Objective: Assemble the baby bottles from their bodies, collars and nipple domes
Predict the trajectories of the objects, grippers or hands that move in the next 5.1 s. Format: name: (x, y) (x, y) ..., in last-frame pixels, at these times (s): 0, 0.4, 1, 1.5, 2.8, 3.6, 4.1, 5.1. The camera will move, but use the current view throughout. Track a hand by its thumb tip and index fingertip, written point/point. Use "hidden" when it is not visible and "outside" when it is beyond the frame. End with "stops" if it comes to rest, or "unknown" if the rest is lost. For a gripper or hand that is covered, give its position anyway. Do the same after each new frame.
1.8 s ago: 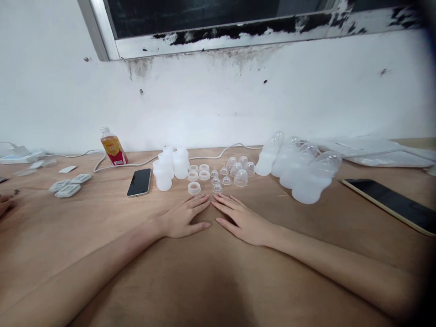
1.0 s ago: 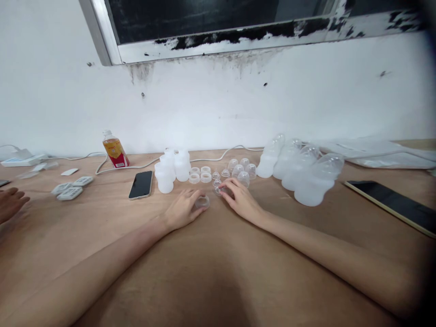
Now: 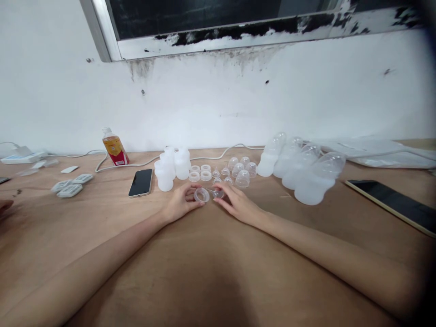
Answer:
translucent screw collar: (202, 195) (206, 195) (212, 200) (210, 199) (212, 201) (211, 199) stops
clear silicone nipple: (217, 193) (215, 193) (216, 197) (210, 196) (212, 196) (211, 193) (209, 196) (207, 195)
left hand: (205, 204)/(202, 189) (212, 203)/(212, 189) (215, 209)/(218, 191) (209, 196)/(208, 192) (208, 199)/(209, 197) (209, 196)/(210, 194) (209, 200)/(208, 198) (208, 199)/(205, 197)

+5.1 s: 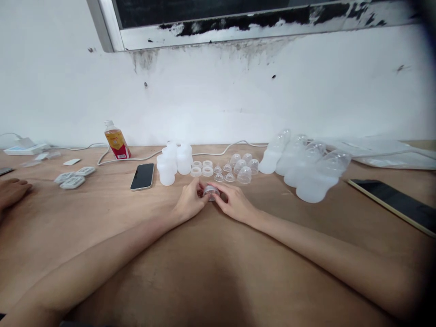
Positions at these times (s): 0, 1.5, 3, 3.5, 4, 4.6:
translucent screw collar: (211, 194) (213, 196) (222, 181) (223, 188) stops
clear silicone nipple: (209, 190) (212, 190) (228, 180) (229, 186) hidden hidden
frosted bottle body: (166, 172) (166, 172) (200, 183) (198, 196) (202, 191) (204, 190)
left hand: (210, 195)/(207, 192) (210, 193)/(209, 190) (203, 194)/(199, 179) (198, 183)/(200, 193) (205, 199)/(206, 181) (204, 199)/(204, 181)
right hand: (215, 194)/(205, 184) (212, 191)/(205, 187) (224, 190)/(222, 172) (224, 197)/(216, 183) (222, 191)/(215, 180) (219, 185)/(214, 186)

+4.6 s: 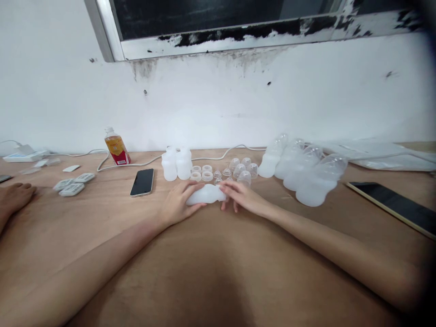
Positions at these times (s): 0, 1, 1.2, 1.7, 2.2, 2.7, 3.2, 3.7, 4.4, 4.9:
translucent screw collar: (222, 193) (228, 201) (226, 198) (214, 181) (215, 183) (216, 186) (219, 190) (221, 194) hidden hidden
clear silicone nipple: hidden hidden hidden (220, 179) (221, 181) (222, 183) (227, 188) hidden hidden hidden
frosted bottle body: (204, 195) (211, 201) (210, 198) (199, 188) (200, 190) (201, 192) (202, 196) (204, 200) (277, 178) (277, 170)
clear dome cap: (245, 179) (245, 179) (245, 179) (241, 185) (236, 180) (232, 181) (229, 188) (230, 191) (285, 147) (284, 143)
left hand: (204, 204)/(204, 185) (204, 209)/(211, 193) (205, 206)/(210, 190) (200, 196)/(198, 181) (201, 196)/(198, 182) (203, 199)/(201, 183) (205, 204)/(204, 187) (209, 202)/(208, 194) stops
right hand: (219, 190)/(214, 191) (220, 190)/(223, 207) (220, 188)/(222, 207) (239, 183)/(241, 176) (243, 174)/(238, 173) (238, 177)/(232, 174) (228, 195)/(221, 182) (228, 200)/(216, 184) (279, 162)/(281, 152) (279, 155)/(282, 145)

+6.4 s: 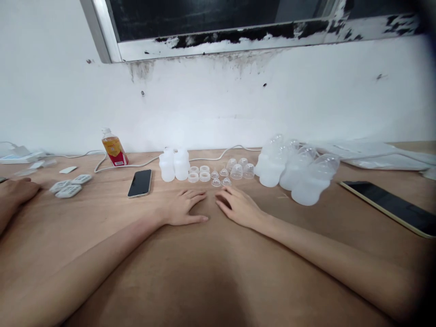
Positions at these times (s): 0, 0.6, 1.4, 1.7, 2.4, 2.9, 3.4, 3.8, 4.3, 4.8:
translucent screw collar: (204, 177) (205, 197) (202, 186) (204, 189) (207, 192) (210, 197) (210, 196) (213, 198) (214, 200) (211, 197)
clear silicone nipple: (226, 182) (229, 178) (218, 189) (220, 183) (213, 190) (213, 194) (210, 193) stops
left hand: (206, 218)/(209, 194) (210, 201)/(210, 188) (205, 194)/(204, 177) (206, 196)/(205, 181) (211, 201)/(211, 185) (212, 202)/(218, 190) (208, 195)/(209, 191) stops
right hand: (217, 200)/(215, 193) (231, 178)/(231, 176) (218, 195)/(212, 183) (221, 187)/(221, 181) (212, 198)/(210, 197) (211, 198)/(207, 191) (213, 193)/(208, 190) (215, 193)/(209, 192) (215, 194)/(211, 194) (213, 198)/(209, 193)

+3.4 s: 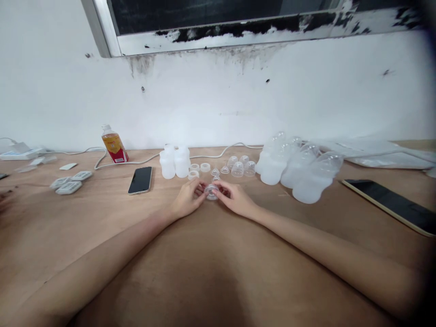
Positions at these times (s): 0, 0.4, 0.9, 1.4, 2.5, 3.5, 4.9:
translucent screw collar: (211, 193) (214, 196) (215, 197) (211, 194) (212, 193) (212, 198) (222, 179)
clear silicone nipple: (211, 190) (213, 191) (213, 191) (211, 190) (211, 198) (212, 193) (227, 177)
frosted bottle body: (168, 165) (168, 165) (168, 165) (168, 165) (168, 165) (171, 164) (204, 186)
left hand: (209, 193)/(209, 188) (211, 194)/(210, 191) (213, 193)/(212, 191) (210, 195)/(209, 191) (208, 193)/(210, 193) (181, 167)/(178, 158) (206, 195)/(205, 178)
right hand: (214, 191)/(209, 188) (215, 191)/(210, 189) (216, 191)/(212, 192) (214, 195)/(210, 191) (215, 195)/(211, 192) (216, 194)/(206, 191) (222, 182)/(225, 175)

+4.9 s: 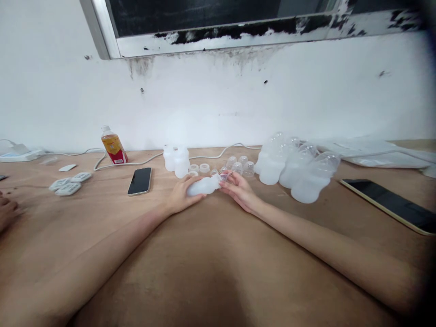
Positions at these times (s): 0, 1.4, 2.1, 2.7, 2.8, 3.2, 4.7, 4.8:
translucent screw collar: (221, 180) (222, 189) (216, 176) (210, 172) (211, 173) (214, 177) hidden hidden
clear silicone nipple: (226, 177) hidden (222, 172) (216, 170) (217, 170) (220, 173) hidden hidden
frosted bottle body: (203, 186) (208, 190) (201, 183) (197, 180) (198, 181) (200, 184) (280, 185) (281, 183)
clear dome cap: (249, 169) (249, 169) (247, 170) (223, 192) (228, 178) (231, 174) (292, 154) (292, 152)
left hand: (205, 195)/(204, 179) (202, 197)/(209, 184) (202, 191)/(200, 175) (201, 187)/(195, 175) (202, 188)/(197, 176) (203, 191)/(199, 178) (211, 195)/(211, 187) (211, 195)/(211, 187)
right hand: (221, 182)/(224, 176) (218, 180)/(220, 193) (246, 173)/(248, 160) (218, 193)/(218, 185) (229, 178)/(229, 173) (236, 172)/(236, 169) (283, 168)/(288, 162) (285, 167)/(289, 160)

